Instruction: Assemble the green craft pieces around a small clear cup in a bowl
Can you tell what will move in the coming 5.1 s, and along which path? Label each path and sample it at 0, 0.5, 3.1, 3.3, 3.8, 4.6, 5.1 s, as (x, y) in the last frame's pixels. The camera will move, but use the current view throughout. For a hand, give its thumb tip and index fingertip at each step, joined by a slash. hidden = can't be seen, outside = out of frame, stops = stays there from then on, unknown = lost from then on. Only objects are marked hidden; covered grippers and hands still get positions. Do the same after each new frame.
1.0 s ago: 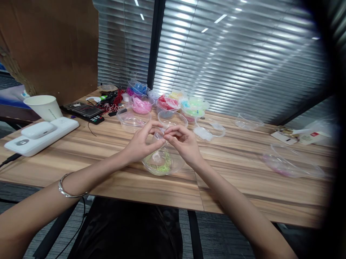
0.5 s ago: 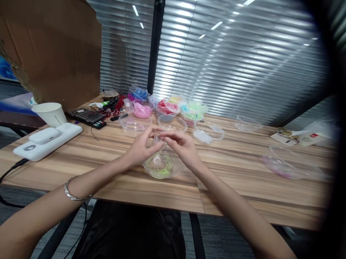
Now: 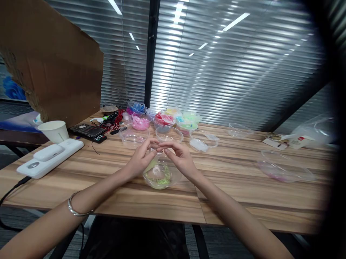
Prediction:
small clear plastic bag of green beads: (152, 160) (149, 159) (149, 155) (148, 157) (146, 153) stops
left hand: (158, 150)/(160, 143) (149, 146)/(152, 142) (147, 146)/(151, 142) (148, 146)/(152, 142) (145, 143)/(149, 140) (145, 140)/(148, 136) (148, 142)/(152, 139)
right hand: (165, 150)/(159, 146) (164, 152)/(157, 144) (173, 152)/(173, 158) (164, 164)/(162, 158) (155, 175)/(153, 169) (163, 166)/(152, 172) (164, 169)/(165, 169)

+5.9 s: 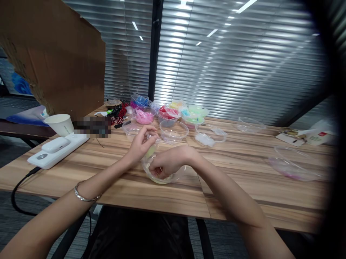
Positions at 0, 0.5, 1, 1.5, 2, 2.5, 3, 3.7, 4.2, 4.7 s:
small clear plastic bag of green beads: (151, 148) (153, 148) (156, 151) (159, 153) (160, 155) stops
left hand: (157, 136)/(157, 131) (160, 137)/(157, 131) (164, 145)/(163, 133) (163, 155)/(166, 134) (164, 158)/(168, 135) stops
right hand: (163, 176)/(159, 177) (168, 166)/(166, 167) (175, 144)/(174, 146) (172, 143)/(168, 146) (171, 145)/(167, 146) (169, 146)/(165, 148) (166, 146)/(164, 150) (167, 146)/(162, 149) (167, 146)/(164, 149) (168, 147)/(164, 151)

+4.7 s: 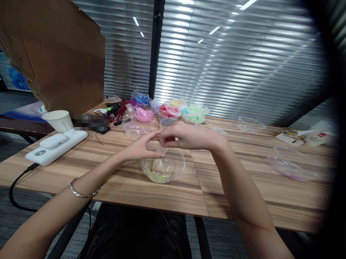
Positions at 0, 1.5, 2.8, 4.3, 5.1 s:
right hand: (167, 145)/(164, 149) (167, 145)/(165, 151) (166, 146)/(158, 148) (167, 142)/(156, 146) (167, 140)/(160, 144)

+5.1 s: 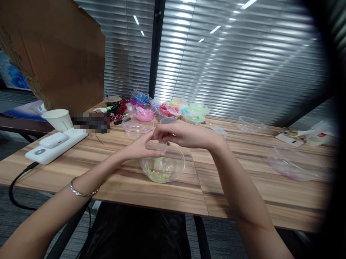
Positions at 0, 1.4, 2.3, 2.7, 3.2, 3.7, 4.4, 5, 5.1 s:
small clear plastic bag of green beads: (159, 155) (160, 153) (157, 151) (157, 152) (159, 151) (157, 149) (152, 148) stops
left hand: (164, 155)/(166, 136) (162, 149)/(165, 131) (162, 143)/(166, 138) (162, 144)/(165, 137) (160, 141)/(162, 130) (161, 139)/(163, 129) (162, 139)/(164, 132) (161, 136)/(161, 131) (161, 136)/(162, 130)
right hand: (167, 139)/(160, 143) (157, 137)/(152, 143) (159, 133)/(153, 137) (162, 131)/(152, 137) (159, 135)/(151, 142) (168, 135)/(159, 144) (157, 175)/(152, 172) (152, 170)/(152, 173) (151, 168)/(151, 172)

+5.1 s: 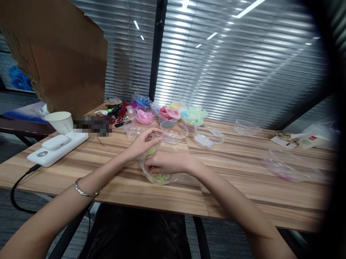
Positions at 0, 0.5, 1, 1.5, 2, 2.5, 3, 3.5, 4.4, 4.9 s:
small clear plastic bag of green beads: (152, 149) (157, 150) (157, 155) stops
left hand: (163, 139)/(163, 133) (162, 143)/(162, 133) (165, 156)/(168, 139) (166, 156)/(169, 140) (166, 158)/(169, 145) stops
right hand: (152, 170)/(153, 174) (169, 143)/(167, 140) (167, 148)/(163, 147) (168, 148)/(164, 149) (168, 150)/(165, 147) stops

